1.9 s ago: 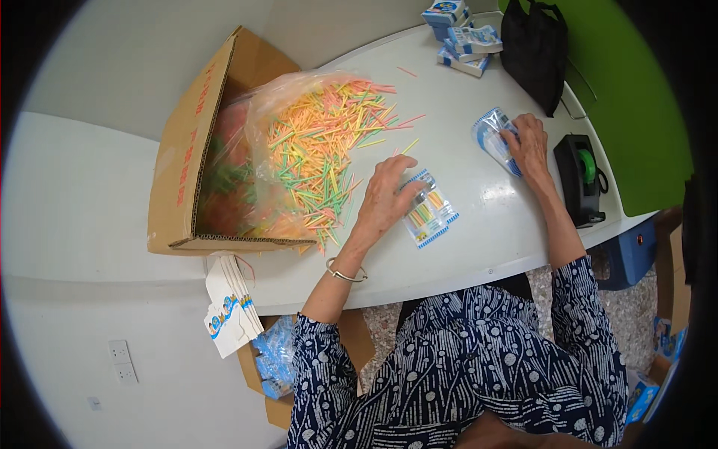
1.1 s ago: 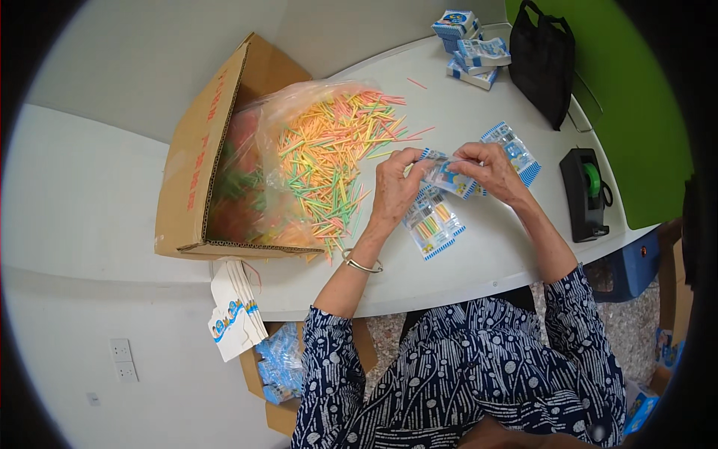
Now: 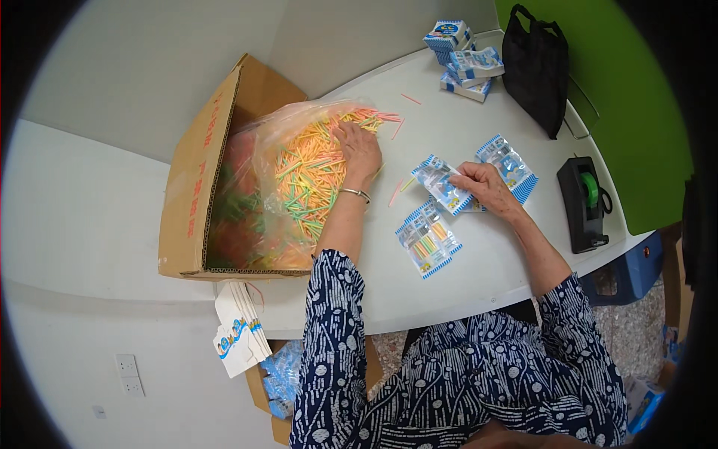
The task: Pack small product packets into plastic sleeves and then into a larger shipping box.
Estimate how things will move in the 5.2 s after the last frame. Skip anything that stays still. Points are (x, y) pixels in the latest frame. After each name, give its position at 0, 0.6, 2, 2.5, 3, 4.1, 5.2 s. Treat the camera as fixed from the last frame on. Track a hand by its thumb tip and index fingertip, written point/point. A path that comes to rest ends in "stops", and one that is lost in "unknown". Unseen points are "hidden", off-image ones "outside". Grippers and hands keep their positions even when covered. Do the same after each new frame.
blue-edged clear plastic sleeve: (443, 184) (442, 184) (422, 160) (380, 145) (367, 145) (400, 194) (406, 210)
handful of colorful sticks: hidden hidden (340, 159) (359, 171) (350, 173) (354, 173) (360, 193)
left hand: (370, 138)/(362, 135) (377, 155)/(353, 149) (334, 147)/(339, 145) (357, 153)/(356, 141) (342, 154)/(348, 150) (335, 154)/(355, 152) (355, 181)/(373, 171)
right hand: (453, 179)/(461, 190) (451, 180)/(459, 192) (432, 162)/(435, 172) (381, 149)/(372, 147) (376, 142)/(371, 143) (408, 193)/(409, 201) (413, 204)/(406, 202)

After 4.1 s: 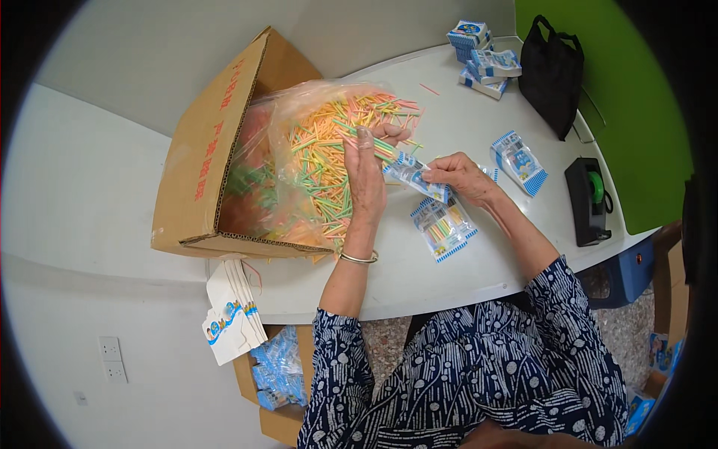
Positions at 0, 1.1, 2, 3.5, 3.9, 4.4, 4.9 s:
blue-edged clear plastic sleeve: (417, 177) (423, 193) (422, 203) (413, 184) (441, 182) (442, 185) (435, 207)
handful of colorful sticks: (378, 149) (384, 170) (387, 183) (416, 186) (444, 193) (445, 194) (439, 211)
single pink stick: hidden hidden hidden (401, 225) (401, 225) (407, 201) (415, 166)
left hand: (362, 128)/(380, 130) (380, 157)/(395, 150) (373, 168)/(384, 163) (411, 170)/(407, 151) (414, 201)/(408, 186) (387, 220)/(393, 208) (404, 164)/(398, 151)
right hand: (425, 177)/(425, 185) (430, 188)/(422, 186) (429, 194)/(420, 196) (415, 192)/(412, 192) (440, 197)/(439, 197) (440, 197)/(440, 200) (435, 215)/(433, 220)

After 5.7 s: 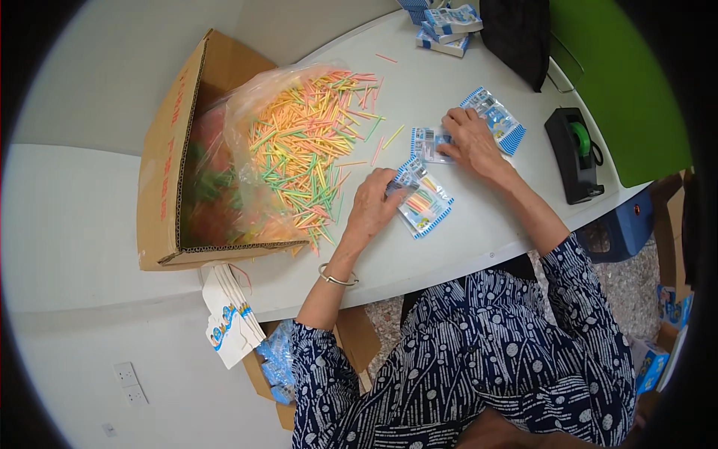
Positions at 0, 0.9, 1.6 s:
blue-edged clear plastic sleeve: (438, 145) (417, 168) (405, 157)
left hand: (403, 194)/(396, 180) (401, 157)/(400, 151) (323, 148)/(333, 123)
right hand: (441, 145)/(445, 128) (418, 164)/(423, 161) (413, 159)/(430, 170)

